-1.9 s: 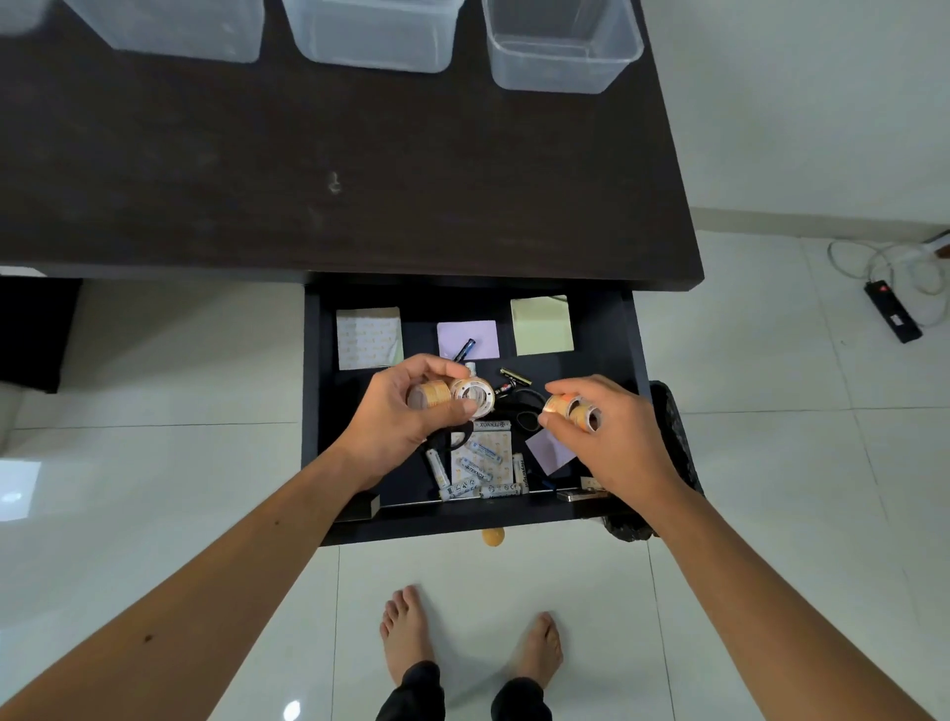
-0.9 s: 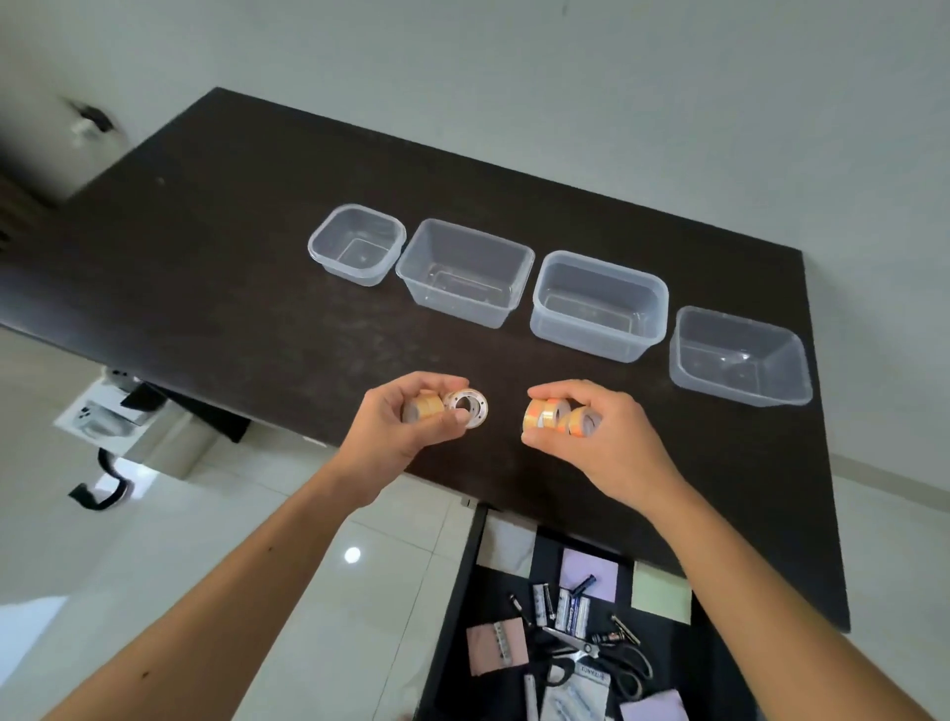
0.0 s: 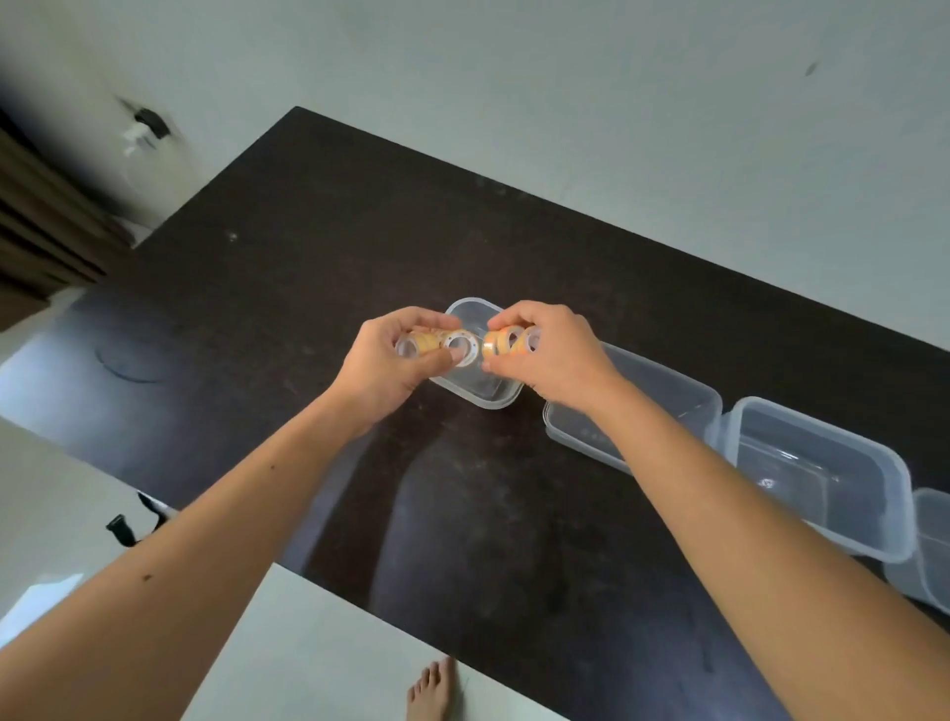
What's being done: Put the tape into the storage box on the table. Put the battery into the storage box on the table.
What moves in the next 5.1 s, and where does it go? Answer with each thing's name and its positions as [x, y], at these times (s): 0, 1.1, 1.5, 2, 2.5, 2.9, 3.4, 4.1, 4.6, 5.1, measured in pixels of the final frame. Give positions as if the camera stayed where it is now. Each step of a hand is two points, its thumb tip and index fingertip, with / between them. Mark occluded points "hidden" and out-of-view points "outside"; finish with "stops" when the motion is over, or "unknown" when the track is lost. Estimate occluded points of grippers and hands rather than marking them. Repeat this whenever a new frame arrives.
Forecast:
bunch of yellow tape rolls with a white-faced roll: [438, 345] [466, 347] [462, 354] [462, 354] [462, 354] [462, 354] hidden hidden hidden hidden
bunch of yellow-orange tape rolls: [511, 342] [494, 356] [497, 366] [497, 366] [497, 366] [497, 366] hidden hidden hidden hidden
left hand: [466, 353]/[457, 329] [465, 351]/[464, 322] [467, 357]/[473, 330] [499, 432]/[500, 399] outside outside outside outside outside outside
right hand: [483, 361]/[491, 328] [501, 349]/[503, 328] [510, 364]/[512, 342] [560, 437]/[570, 412] outside outside outside outside outside outside

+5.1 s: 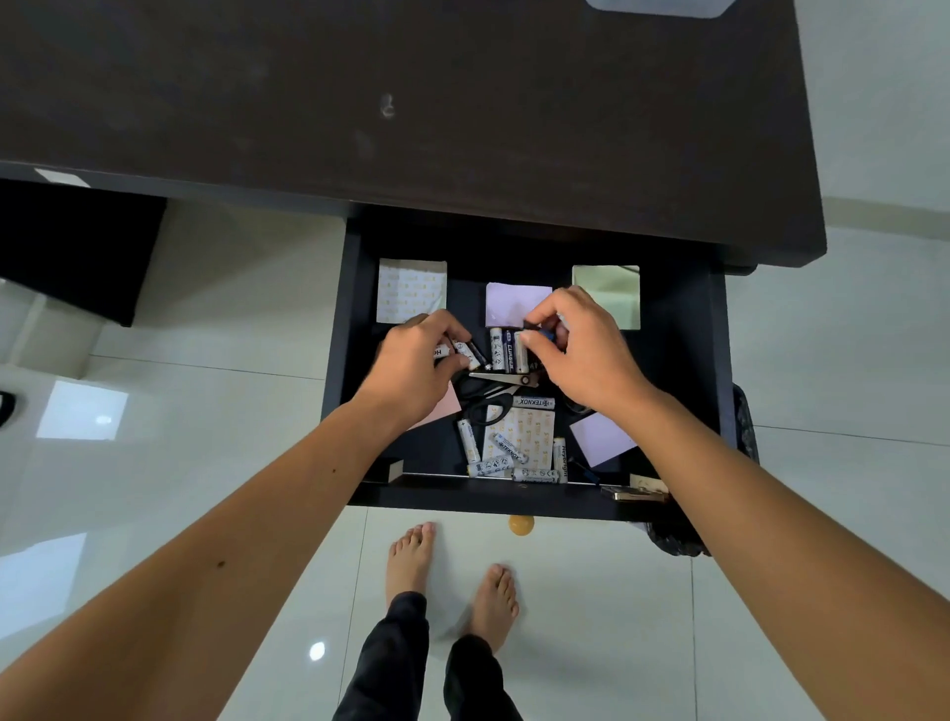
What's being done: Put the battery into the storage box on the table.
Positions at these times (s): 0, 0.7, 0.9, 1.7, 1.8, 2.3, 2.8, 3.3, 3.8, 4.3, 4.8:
handful of mostly white batteries: [453, 352] [465, 362] [467, 349] [453, 338] [456, 342] [471, 349] [464, 349] [459, 342] [455, 332] [460, 343] [453, 345]
handful of black, white and blue batteries: [546, 330] [582, 345] [573, 356] [572, 357] [566, 360] [562, 347] [557, 341] [551, 346] [545, 336] [552, 348] [537, 346]
left hand: [462, 358]/[464, 339] [474, 365]/[460, 349] [474, 350]/[458, 341] [491, 347]/[469, 339] [495, 356]/[472, 335] [495, 358]/[477, 338] [492, 362]/[463, 336] [480, 347]/[461, 332] [481, 329]/[483, 317] [475, 328]/[481, 326] [472, 334]/[479, 332]
right hand: [527, 336]/[533, 327] [563, 352]/[562, 338] [561, 358]/[565, 347] [544, 368]/[546, 361] [544, 361]/[548, 359] [557, 330]/[530, 331] [528, 342]/[535, 347] [519, 344]/[531, 347] [527, 333]/[535, 334] [517, 331]/[527, 341] [502, 357]/[511, 357]

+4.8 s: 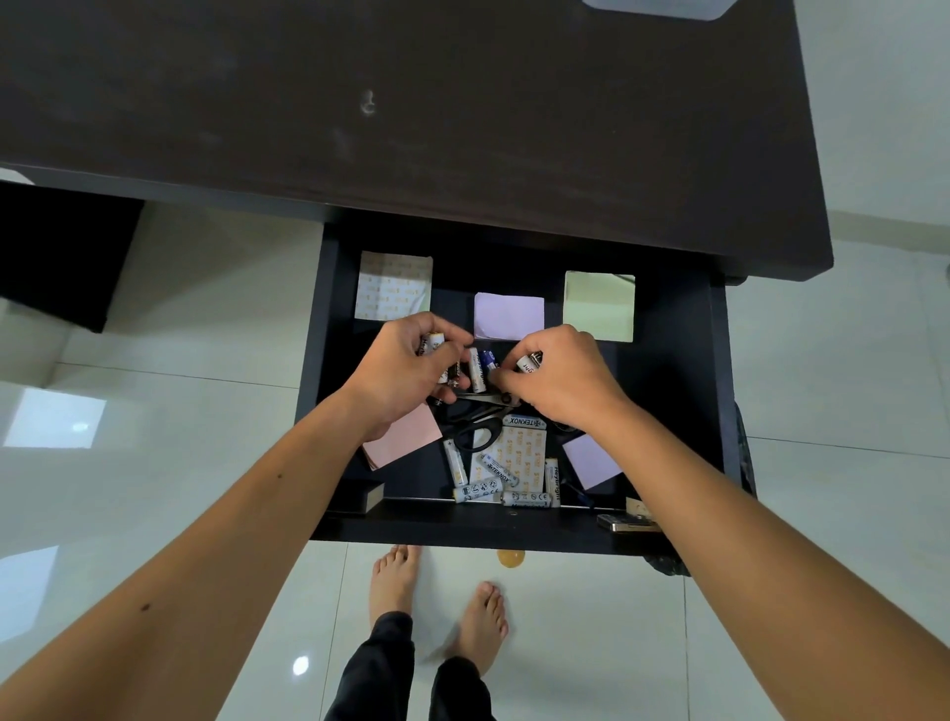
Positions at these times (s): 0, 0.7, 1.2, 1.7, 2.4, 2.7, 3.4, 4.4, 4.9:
handful of mostly white batteries: [439, 360] [458, 357] [465, 361] [441, 355] [387, 368] [401, 367] [432, 424] [432, 436] [446, 432]
handful of black, white and blue batteries: [528, 361] [544, 360] [547, 365] [547, 359] [483, 373] [520, 364] [566, 402] [529, 446] [565, 419]
left hand: [459, 348]/[467, 346] [496, 364]/[465, 359] [482, 370]/[467, 360] [479, 359]/[480, 337] [436, 361]/[432, 344] [454, 386]/[449, 364] [447, 472]/[456, 425] [454, 468]/[453, 446] [476, 442]/[500, 434]
right hand: [491, 373]/[501, 372] [536, 358]/[509, 334] [532, 368]/[511, 346] [513, 373]/[509, 359] [454, 391]/[443, 379] [483, 382]/[490, 371] [537, 385]/[525, 395] [507, 474]/[501, 453] [538, 445]/[555, 435]

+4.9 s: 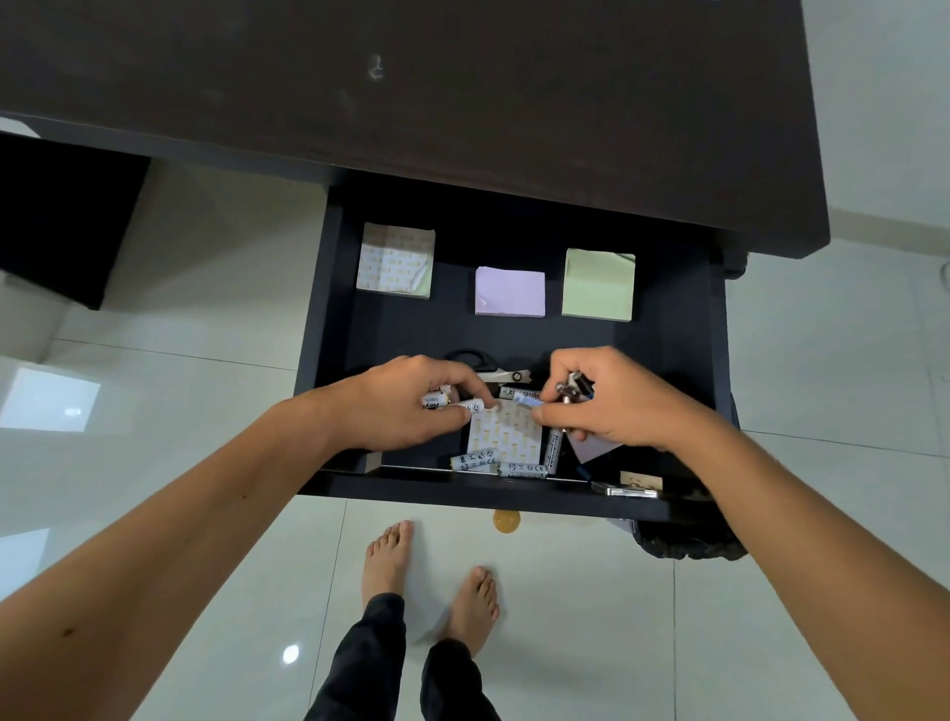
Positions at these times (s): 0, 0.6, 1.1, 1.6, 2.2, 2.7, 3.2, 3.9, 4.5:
handful of mostly white batteries: [445, 400] [459, 413] [464, 428] [461, 400] [466, 379] [463, 379] [464, 382] [466, 385] [504, 408]
handful of black, white and blue batteries: [563, 391] [571, 378] [560, 379] [551, 380] [569, 367] [590, 394] [574, 430] [561, 442] [614, 421]
left hand: [474, 410]/[498, 404] [484, 467]/[482, 421] [479, 457]/[486, 437] [488, 420]/[490, 410] [491, 395]/[494, 383] [509, 397]/[504, 396] [508, 418]/[492, 410] [505, 420]/[496, 412] [550, 461]/[523, 433]
right hand: [535, 416]/[552, 406] [533, 399]/[548, 389] [527, 405]/[530, 387] [527, 393]/[522, 377] [546, 377]/[527, 347] [553, 406]/[549, 393] [536, 467]/[527, 449] [529, 462]/[511, 452] [576, 413]/[570, 412]

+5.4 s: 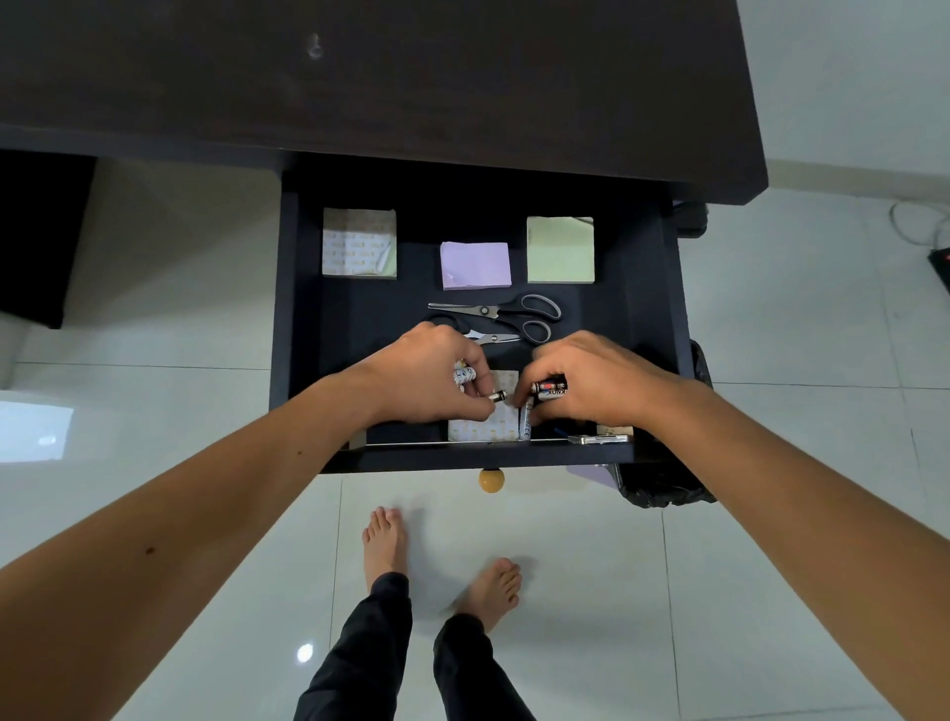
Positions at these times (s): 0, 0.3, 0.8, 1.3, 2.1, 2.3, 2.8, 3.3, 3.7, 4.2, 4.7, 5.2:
handful of mostly white batteries: [469, 378] [444, 350] [396, 321] [386, 313] [374, 322] [369, 317] [354, 315] [303, 307] [231, 275] [75, 121] outside outside
handful of black, white and blue batteries: [549, 389] [541, 397] [572, 320] [579, 361] [564, 377] [561, 395] [555, 401] [530, 346] [512, 274] [375, 110] outside outside
left hand: [489, 406]/[484, 398] [480, 365]/[485, 355] [425, 282]/[427, 284] [417, 254]/[400, 270] [411, 255]/[390, 277] [404, 250]/[385, 271] [394, 247]/[380, 268] [341, 230]/[336, 253] [278, 199]/[264, 223] [129, 12]/[105, 46] outside outside
right hand: [524, 421]/[508, 401] [525, 427]/[515, 402] [539, 321]/[516, 310] [536, 351]/[534, 355] [533, 415]/[557, 408] [537, 433]/[536, 412] [540, 424]/[544, 416] [495, 363]/[497, 365] [459, 278]/[451, 279] [289, 99]/[291, 107] outside outside

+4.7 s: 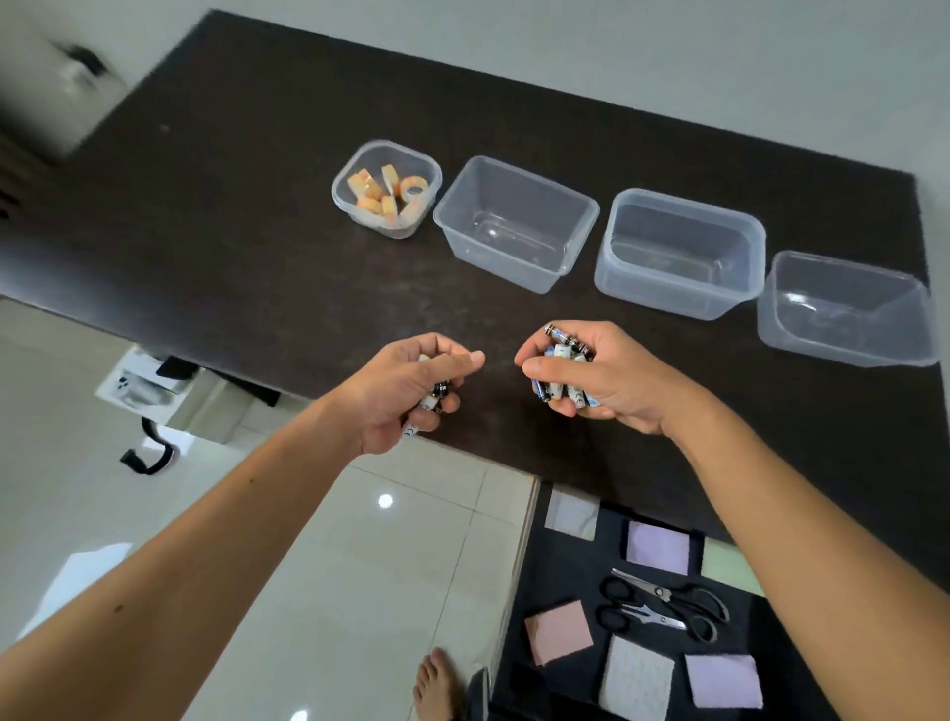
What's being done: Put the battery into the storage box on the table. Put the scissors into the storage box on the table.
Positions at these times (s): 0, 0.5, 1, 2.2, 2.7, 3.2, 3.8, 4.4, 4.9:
handful of mostly white batteries: [429, 394] [444, 240] [494, 198] [500, 249] stops
handful of black, white and blue batteries: [564, 367] [560, 236] [558, 218] [529, 251] stops
single dark blue battery: hidden hidden hidden [661, 468] [661, 468] [641, 458] [542, 225] hidden hidden
left hand: [483, 360]/[462, 365] [496, 222]/[478, 220] [532, 185]/[521, 177] [519, 196]/[518, 173] [589, 400]/[589, 375] [561, 410]/[557, 385] [498, 330]/[495, 313] [588, 413]/[585, 382] [657, 611]/[660, 574]
right hand: [526, 369]/[525, 370] [521, 225]/[523, 229] [525, 196]/[536, 205] [587, 231]/[577, 209] [644, 503]/[647, 460] [641, 473]/[641, 455] [534, 231]/[531, 214] [657, 397]/[649, 384] [689, 664]/[684, 638]

